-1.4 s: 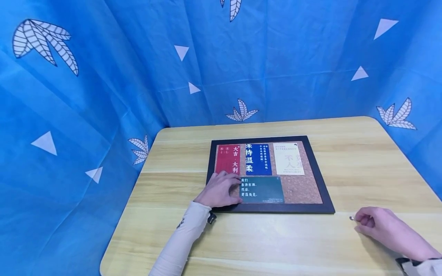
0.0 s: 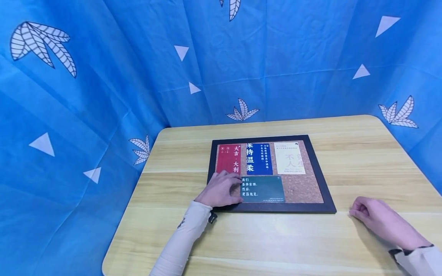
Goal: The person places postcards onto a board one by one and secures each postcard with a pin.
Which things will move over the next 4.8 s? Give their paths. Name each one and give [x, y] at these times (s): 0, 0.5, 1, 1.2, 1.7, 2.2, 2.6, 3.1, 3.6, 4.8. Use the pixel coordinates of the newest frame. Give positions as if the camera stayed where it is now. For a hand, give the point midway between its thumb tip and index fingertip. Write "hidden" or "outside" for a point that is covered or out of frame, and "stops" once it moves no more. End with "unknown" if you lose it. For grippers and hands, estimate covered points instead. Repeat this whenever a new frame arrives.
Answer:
small metal thumbtack: [349, 214] [338, 201] [324, 189] [318, 185] [308, 179] [297, 175] [288, 174] [280, 176] stops
right hand: [350, 213] [337, 203] [323, 191] [318, 188] [306, 182] [296, 177] [287, 176] [280, 178] stops

